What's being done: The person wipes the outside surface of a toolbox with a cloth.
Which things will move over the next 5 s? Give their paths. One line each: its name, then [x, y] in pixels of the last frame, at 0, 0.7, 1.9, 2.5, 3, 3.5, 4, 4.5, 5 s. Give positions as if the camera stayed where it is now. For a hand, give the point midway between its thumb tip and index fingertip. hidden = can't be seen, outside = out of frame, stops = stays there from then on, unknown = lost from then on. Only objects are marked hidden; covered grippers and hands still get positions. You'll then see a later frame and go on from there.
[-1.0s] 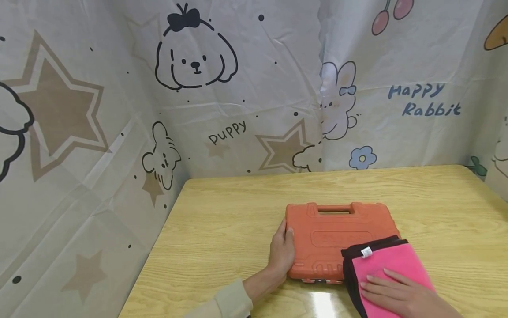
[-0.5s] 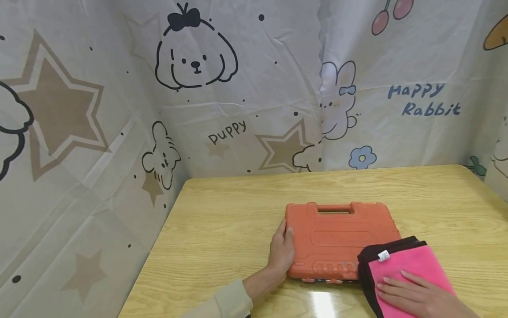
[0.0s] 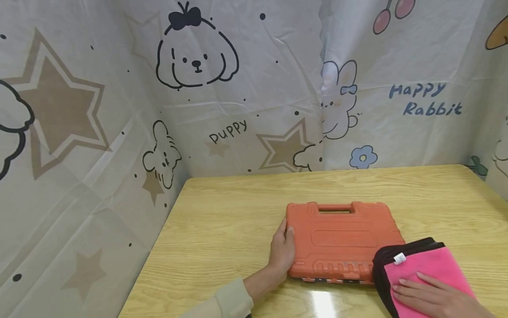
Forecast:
pink cloth with black trim: [423, 279] [443, 282] [451, 239] [430, 232] [410, 229] [388, 229] [369, 233] [368, 229] [350, 219]
left hand: [281, 218] [281, 218] [282, 218] [280, 217] [300, 207] [326, 211] [338, 223] [338, 222] [335, 217]
right hand: [388, 308] [404, 310] [442, 232] [425, 217] [405, 217] [381, 211] [367, 215] [374, 214] unknown

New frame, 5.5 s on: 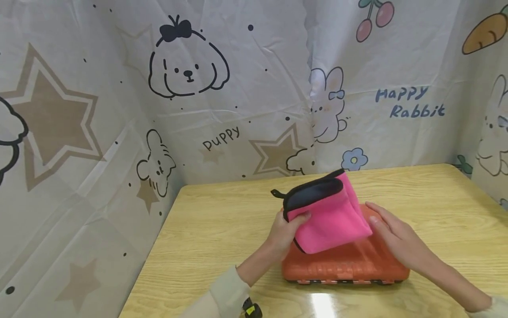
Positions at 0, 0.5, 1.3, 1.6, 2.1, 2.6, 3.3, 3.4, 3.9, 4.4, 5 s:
pink cloth with black trim: [327, 213] [294, 202] [272, 205] [274, 207] [273, 216] [272, 229] [271, 239] [271, 239] [270, 234] [268, 228] [275, 216]
left hand: [305, 206] [279, 195] [268, 202] [276, 206] [276, 214] [276, 229] [273, 235] [273, 234] [269, 227] [267, 221] [270, 209]
right hand: [359, 207] [364, 217] [367, 218] stops

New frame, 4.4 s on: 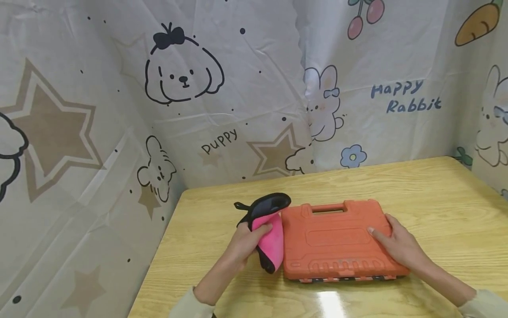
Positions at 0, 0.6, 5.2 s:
pink cloth with black trim: [267, 229] [274, 216] hidden
left hand: [266, 221] [268, 210] [326, 208]

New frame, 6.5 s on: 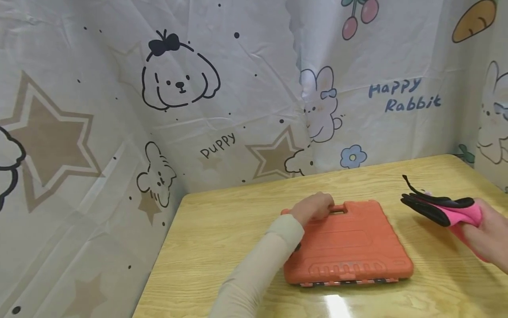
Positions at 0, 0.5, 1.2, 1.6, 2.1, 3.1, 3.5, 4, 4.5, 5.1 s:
orange and black plastic toolbox: [346, 243] [346, 242] [338, 233] [337, 230] [336, 228] [334, 221] [336, 221] [337, 223] [344, 228] [354, 239]
left hand: [320, 211] [321, 207] [315, 194] [315, 192] [314, 191] [324, 187] [330, 190] [334, 194] [340, 208] [351, 234]
right hand: [436, 209] [436, 211] [433, 213] [437, 216] [436, 216] [446, 214] stops

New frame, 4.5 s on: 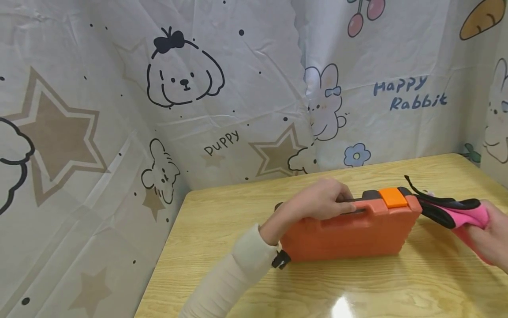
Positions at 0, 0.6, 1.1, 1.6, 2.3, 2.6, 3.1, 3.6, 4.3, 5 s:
orange and black plastic toolbox: [348, 226] [357, 237] [359, 238] [355, 234] [354, 238] stops
pink cloth with black trim: [453, 216] [452, 215] [452, 215] [451, 214] [445, 215] [439, 212] [429, 210] [422, 208] [406, 208] [365, 208]
left hand: [344, 206] [355, 232] [358, 257] [362, 264] [360, 271] [359, 271] [336, 223] [283, 209] unknown
right hand: [445, 214] [448, 215] [451, 215] [444, 213] [442, 214] [435, 210] [427, 209] [421, 209] [400, 206] [354, 204]

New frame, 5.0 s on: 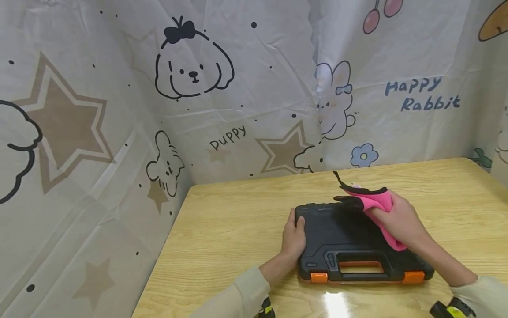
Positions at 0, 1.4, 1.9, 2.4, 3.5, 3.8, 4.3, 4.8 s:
pink cloth with black trim: [374, 209] [320, 210] [320, 218] [328, 238] [354, 226] [373, 189] [355, 206] [355, 217]
right hand: [362, 205] [294, 216] [298, 226] [306, 245] [339, 207] [358, 176] [333, 208] [334, 220]

